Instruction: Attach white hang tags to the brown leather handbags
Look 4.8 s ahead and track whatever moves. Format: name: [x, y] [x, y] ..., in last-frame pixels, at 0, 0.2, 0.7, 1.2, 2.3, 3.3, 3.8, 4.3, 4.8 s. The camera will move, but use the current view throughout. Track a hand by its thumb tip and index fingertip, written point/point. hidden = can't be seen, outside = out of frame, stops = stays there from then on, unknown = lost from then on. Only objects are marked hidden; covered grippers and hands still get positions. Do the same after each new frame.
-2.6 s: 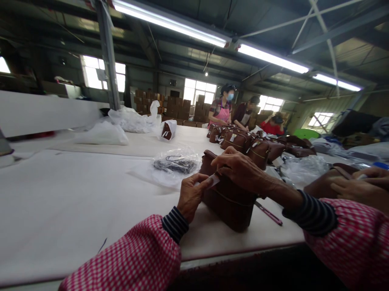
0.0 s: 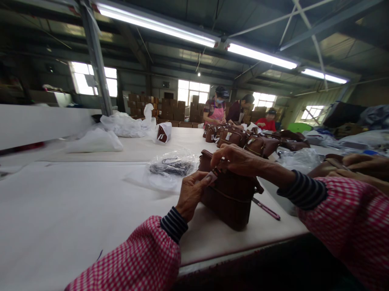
left hand: [213, 176]/[215, 178] [215, 178]/[216, 178] [214, 177]/[214, 181] [213, 177]/[211, 178] [212, 174]/[211, 178] [214, 173]/[213, 175] [218, 172]/[215, 172] [220, 169]/[215, 170] [212, 174]/[211, 178]

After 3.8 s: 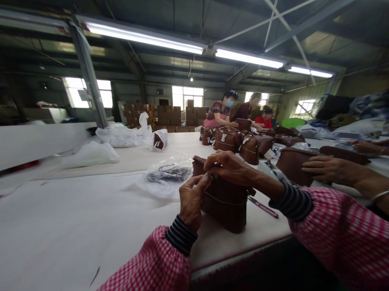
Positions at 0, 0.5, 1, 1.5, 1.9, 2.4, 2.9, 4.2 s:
right hand: [210, 171]/[206, 172] [213, 177]/[209, 174] [210, 175]/[206, 173] [213, 175]/[206, 168] [214, 176]/[205, 168] [208, 176]/[205, 173] [210, 174]/[209, 177] [215, 179]/[210, 180]

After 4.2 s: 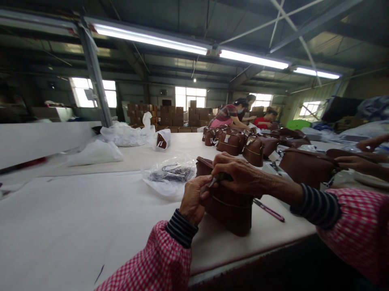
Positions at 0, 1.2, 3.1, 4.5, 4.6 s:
brown leather handbag: [226, 196] [227, 192] [225, 196] [215, 192] [217, 192]
right hand: [220, 180]/[215, 180] [331, 190]/[324, 191] unknown

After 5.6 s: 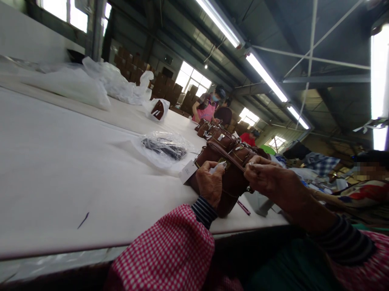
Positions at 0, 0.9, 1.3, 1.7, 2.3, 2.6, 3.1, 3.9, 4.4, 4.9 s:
right hand: [253, 167]/[253, 168] [221, 164]/[222, 164] [221, 164]/[223, 165] [227, 167]/[227, 169] [236, 178]/[232, 176] [227, 167]/[226, 168] [225, 165]/[229, 167] [221, 164]/[232, 170] unknown

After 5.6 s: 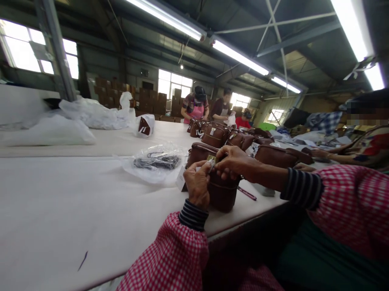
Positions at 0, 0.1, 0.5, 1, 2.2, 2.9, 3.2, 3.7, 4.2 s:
right hand: [216, 167]/[216, 160] [219, 168]/[218, 158] [227, 170]/[223, 163] [218, 166]/[217, 165] [224, 165]/[220, 168] [215, 168]/[212, 171] [217, 167]/[211, 167] [218, 167]/[214, 173] [214, 165]/[214, 173]

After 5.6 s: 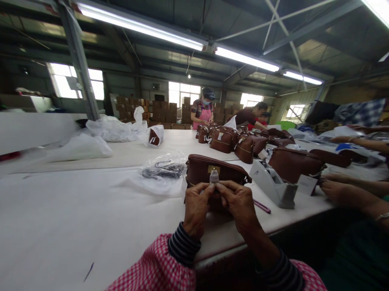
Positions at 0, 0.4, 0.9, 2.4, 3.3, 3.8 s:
small white tag: [214, 176] [214, 178] [231, 173] stops
small white tag: hidden hidden hidden [181, 196] [205, 196] [204, 205]
left hand: [216, 184]/[218, 188] [214, 184]/[217, 189] [202, 183]/[201, 192] [178, 172]/[195, 181] [197, 181]/[201, 193] [207, 204]/[202, 207]
right hand: [216, 183]/[215, 186] [218, 183]/[215, 188] [220, 190]/[219, 197] [202, 210]/[201, 209] [210, 191]/[212, 198] [213, 193]/[213, 197]

